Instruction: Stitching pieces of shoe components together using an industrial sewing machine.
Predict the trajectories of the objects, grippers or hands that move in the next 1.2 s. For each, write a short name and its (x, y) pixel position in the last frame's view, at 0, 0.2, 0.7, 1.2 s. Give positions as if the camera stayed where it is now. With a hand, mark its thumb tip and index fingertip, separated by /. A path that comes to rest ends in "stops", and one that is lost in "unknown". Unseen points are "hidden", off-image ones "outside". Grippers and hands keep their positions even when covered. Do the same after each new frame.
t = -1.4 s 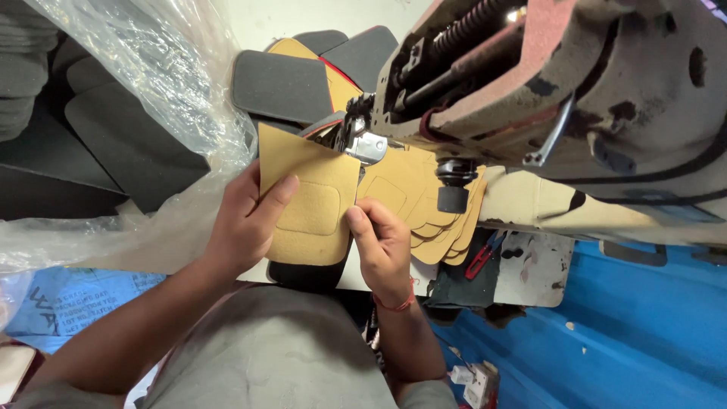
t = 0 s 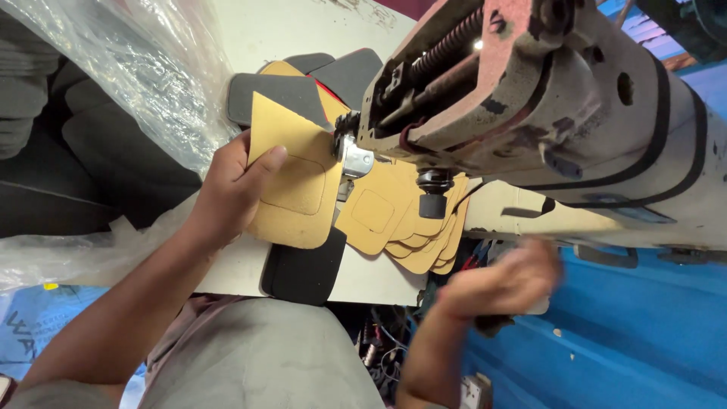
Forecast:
tan shoe panel with stitched rectangle: (293, 178) (299, 176) (298, 170) (301, 150)
left hand: (281, 151)/(292, 135) (282, 158)/(291, 129) (284, 202)/(294, 190) (293, 197)/(303, 173)
right hand: (516, 252)/(514, 241) (341, 245)/(339, 226) (327, 238)/(314, 231) (330, 220)/(319, 228)

